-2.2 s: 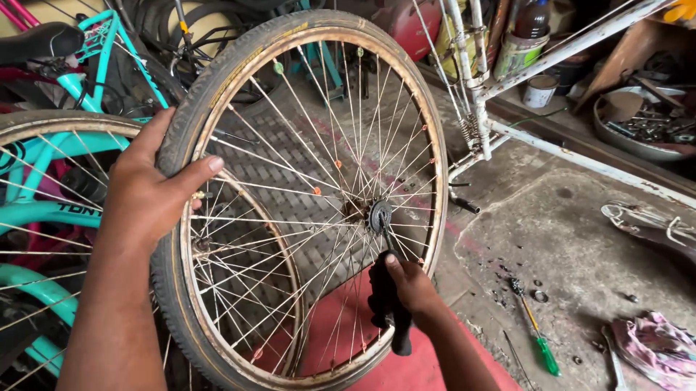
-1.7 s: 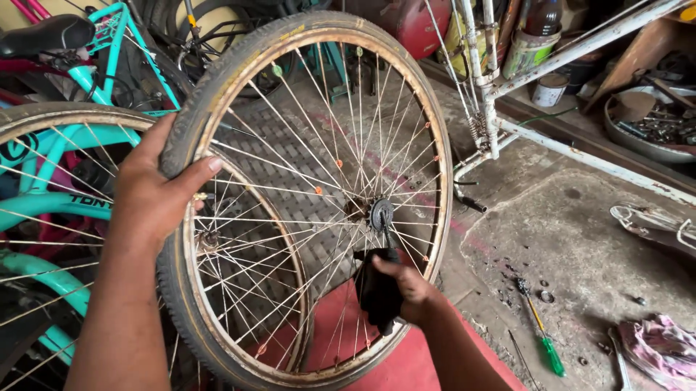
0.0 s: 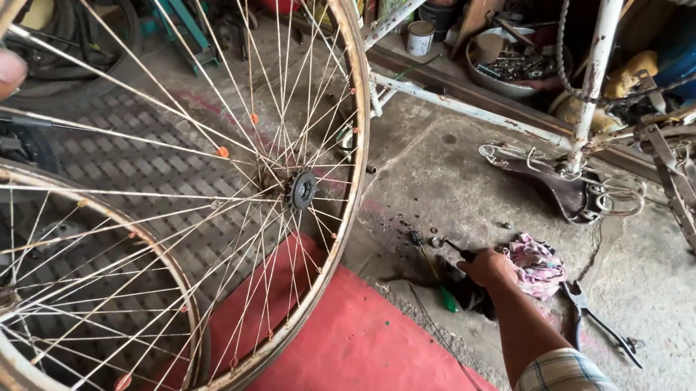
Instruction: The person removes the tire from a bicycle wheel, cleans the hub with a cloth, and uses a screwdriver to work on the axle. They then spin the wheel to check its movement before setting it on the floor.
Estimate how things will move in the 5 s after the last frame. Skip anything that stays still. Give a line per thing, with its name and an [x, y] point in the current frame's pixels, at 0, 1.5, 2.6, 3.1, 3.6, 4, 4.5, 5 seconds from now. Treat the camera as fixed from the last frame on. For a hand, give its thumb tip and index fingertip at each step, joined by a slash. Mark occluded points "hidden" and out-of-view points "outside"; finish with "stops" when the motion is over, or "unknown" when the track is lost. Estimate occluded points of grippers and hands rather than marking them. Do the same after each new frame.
bicycle wheel with black sprocket: [207, 174] [193, 178] [201, 191] [199, 196] [201, 228] [208, 212] [195, 193] [181, 192]
black cloth: [462, 291] [412, 253] [403, 231] [452, 118] [541, 123] [518, 137] [396, 190] [375, 174]
metal axle rod: [457, 249] hidden hidden [427, 227] stops
left hand: [100, 63]/outside [85, 51]/outside [80, 73]/outside [70, 61]/outside [50, 109]/outside outside outside outside
right hand: [457, 266]/[475, 261] [407, 217]/[417, 218] [411, 189]/[413, 183] [492, 57]/[494, 51] [587, 25]/[580, 11] [537, 74]/[546, 52] [400, 133]/[407, 131] [377, 99]/[382, 97]

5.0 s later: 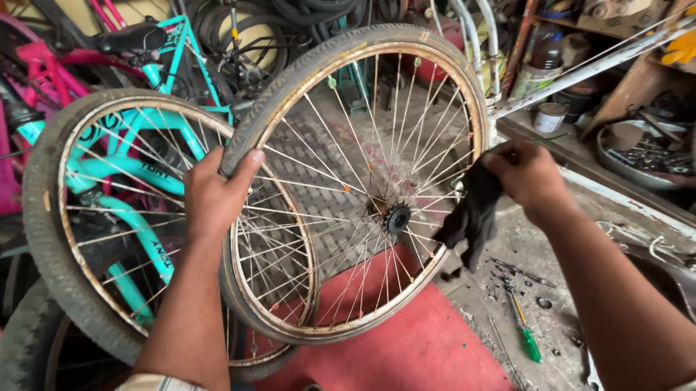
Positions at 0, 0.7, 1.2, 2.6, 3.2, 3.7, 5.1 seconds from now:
bicycle wheel with black sprocket: [357, 187] [371, 202] [372, 202] [347, 178] [337, 182] [346, 179] [354, 181]
black cloth: [473, 212] [374, 212] [367, 203] [443, 203] [395, 243] [382, 269] [406, 275]
left hand: [259, 154]/[242, 167] [349, 181]/[333, 162] [352, 191]/[336, 167] [268, 118]/[243, 119] [260, 122]/[238, 122] [266, 122]/[245, 122] [264, 127]/[247, 120]
right hand: [487, 160]/[491, 159] [389, 157]/[387, 144] [388, 147]/[388, 132] [477, 185]/[471, 185] [397, 243]/[387, 216] [396, 232]/[388, 221] [438, 238]/[423, 241]

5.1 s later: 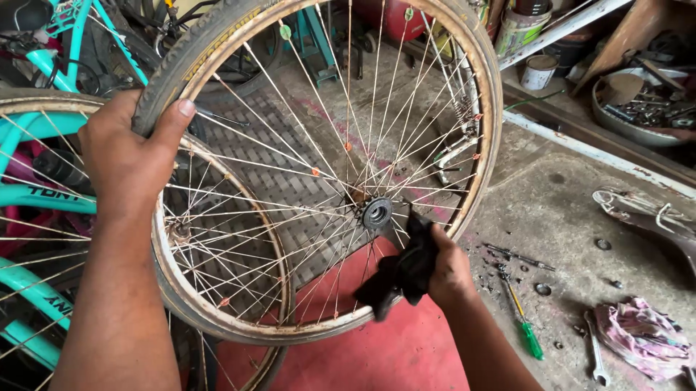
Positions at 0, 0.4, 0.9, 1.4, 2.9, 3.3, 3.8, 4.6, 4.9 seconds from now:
bicycle wheel with black sprocket: [324, 168] [333, 166] [328, 194] [346, 202] [395, 262] [396, 266] [438, 193] [444, 193] [447, 187]
rusty bicycle wheel with plain hub: [158, 244] [158, 244] [158, 244] [158, 244] [158, 244] [158, 244] [158, 244] [146, 249] [72, 296]
black cloth: [402, 269] [429, 266] [451, 271] [442, 311] [435, 323] stops
left hand: [186, 110]/[161, 102] [208, 91]/[180, 103] [238, 89]/[196, 96] [266, 94]/[216, 97] [341, 152]/[292, 89] [369, 196]/[290, 122] [323, 168]/[319, 168] outside outside
right hand: [436, 221]/[418, 225] [459, 225]/[443, 225] [483, 228]/[474, 226] [459, 293]/[453, 279] [450, 114]/outside [368, 49]/outside [493, 111]/outside [474, 75]/outside [473, 75]/outside

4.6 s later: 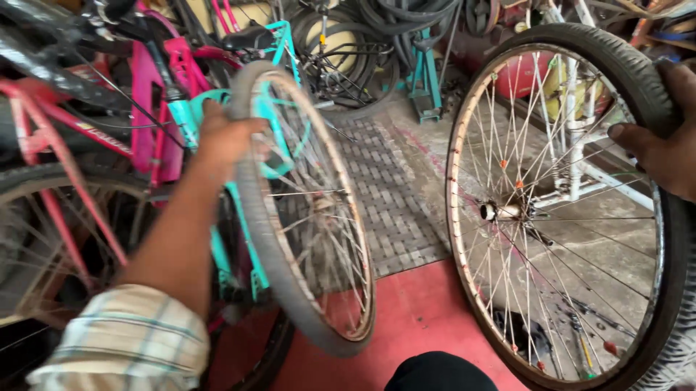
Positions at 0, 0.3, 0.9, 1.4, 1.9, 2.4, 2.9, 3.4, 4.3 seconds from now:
bicycle wheel with black sprocket: [568, 209] [568, 206] [541, 201] [568, 219] [592, 271] [527, 332] [471, 334] [475, 339] [470, 329]
rusty bicycle wheel with plain hub: [304, 206] [284, 212] [215, 247] [277, 249] stops
left hand: [261, 127]/[232, 111] [242, 123]/[222, 102] [172, 170]/[154, 153] [440, 338]/[456, 372] [433, 345]/[440, 366] [383, 331]/[380, 342] [355, 315]/[346, 324] [358, 310]/[349, 316] [355, 310]/[347, 313]
right hand: [614, 129]/[644, 84] [611, 130]/[643, 84] [581, 130]/[612, 96] [661, 142]/[680, 117] outside outside outside outside outside

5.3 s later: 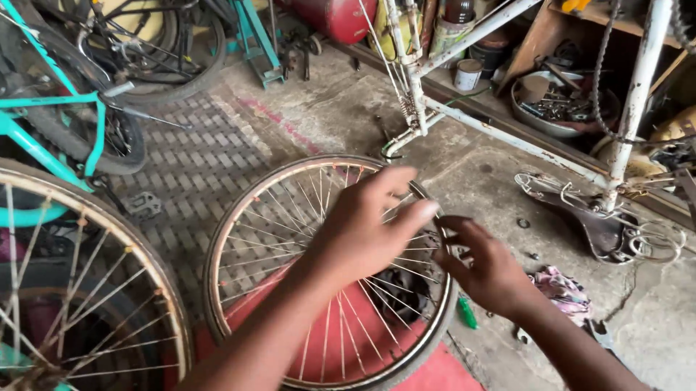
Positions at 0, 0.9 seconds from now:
left hand: [419, 207]/[400, 176] [381, 194]/[411, 200]
right hand: [437, 256]/[442, 222] [495, 193]/[445, 196]

